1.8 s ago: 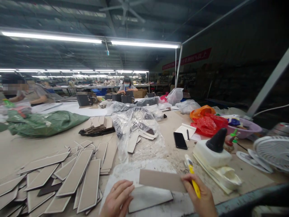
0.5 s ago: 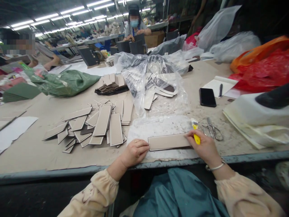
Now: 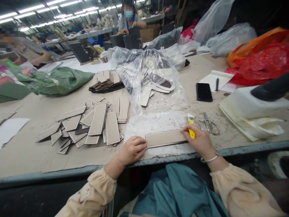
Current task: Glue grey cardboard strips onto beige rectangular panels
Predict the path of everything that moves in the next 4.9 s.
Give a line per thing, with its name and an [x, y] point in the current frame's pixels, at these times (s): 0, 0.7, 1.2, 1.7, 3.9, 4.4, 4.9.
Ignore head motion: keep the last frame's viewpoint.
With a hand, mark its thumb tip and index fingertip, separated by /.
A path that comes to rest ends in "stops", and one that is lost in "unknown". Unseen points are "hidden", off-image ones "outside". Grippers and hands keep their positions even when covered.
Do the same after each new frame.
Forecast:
grey cardboard strip: [166, 138] [167, 138] [171, 137] [173, 137] hidden hidden [171, 144]
dark-edged beige rectangular panel: [166, 139] [167, 139] [171, 137] [173, 138] hidden hidden [171, 145]

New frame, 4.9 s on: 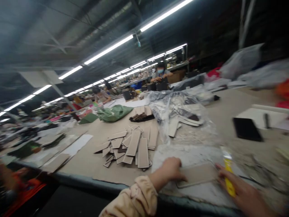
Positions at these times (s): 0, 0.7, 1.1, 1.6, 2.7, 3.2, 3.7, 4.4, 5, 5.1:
yellow-handled glue brush: [229, 175] [237, 175] [235, 176] [235, 178] [238, 179] [242, 183] [222, 178] [199, 171] [205, 174] [210, 174]
grey cardboard strip: [198, 175] [198, 188] [196, 188] [195, 193] [147, 146] stops
dark-edged beige rectangular panel: [198, 175] [198, 189] [196, 189] [195, 194] [147, 147] stops
dark-edged beige rectangular panel: [173, 127] [173, 127] [173, 127] [173, 127] [173, 127] [173, 126] [197, 169] [193, 175] stops
left hand: [189, 185]/[182, 170] [193, 188]/[182, 191] [186, 182]/[181, 191] [184, 183]/[175, 191] [161, 144]/[159, 142] [174, 139]/[172, 138] [172, 177]/[179, 175] [176, 185]/[181, 184] stops
right hand: [216, 177]/[214, 172] [223, 174]/[227, 179] [225, 176]/[227, 181] [221, 178]/[227, 182] [226, 182]/[226, 181] [224, 184]/[223, 180] unknown

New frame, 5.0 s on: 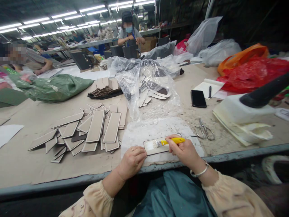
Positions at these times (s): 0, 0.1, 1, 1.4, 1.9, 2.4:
yellow-handled glue brush: [169, 142] [173, 141] [167, 144] [178, 142] [198, 139] [197, 136]
right hand: [168, 140]/[167, 144] [172, 139]/[172, 145] [166, 141]/[165, 143] [176, 140]/[175, 143] [196, 137]/[199, 149] [196, 134]/[197, 142]

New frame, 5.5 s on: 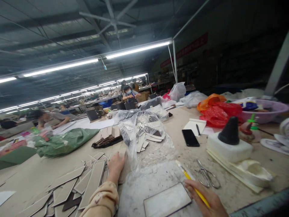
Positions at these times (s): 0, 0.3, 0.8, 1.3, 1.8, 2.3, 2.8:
yellow-handled glue brush: [192, 184] [196, 182] [194, 186] [211, 177] [195, 182] [191, 181] [190, 180]
dark-edged beige rectangular panel: [168, 201] [168, 201] [168, 201] [168, 201] [166, 207] stops
grey cardboard strip: hidden [117, 150] [175, 196] [176, 181] [168, 199] stops
right hand: [190, 191]/[185, 184] [194, 191]/[187, 184] [186, 195]/[187, 196] [196, 181]/[201, 183] [186, 187]/[190, 189] [184, 186]/[186, 189] [184, 186]/[186, 189]

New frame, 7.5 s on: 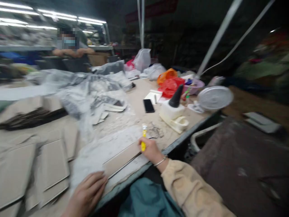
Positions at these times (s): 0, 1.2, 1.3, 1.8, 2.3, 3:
left hand: [107, 181]/[113, 178] [104, 185]/[109, 182] stops

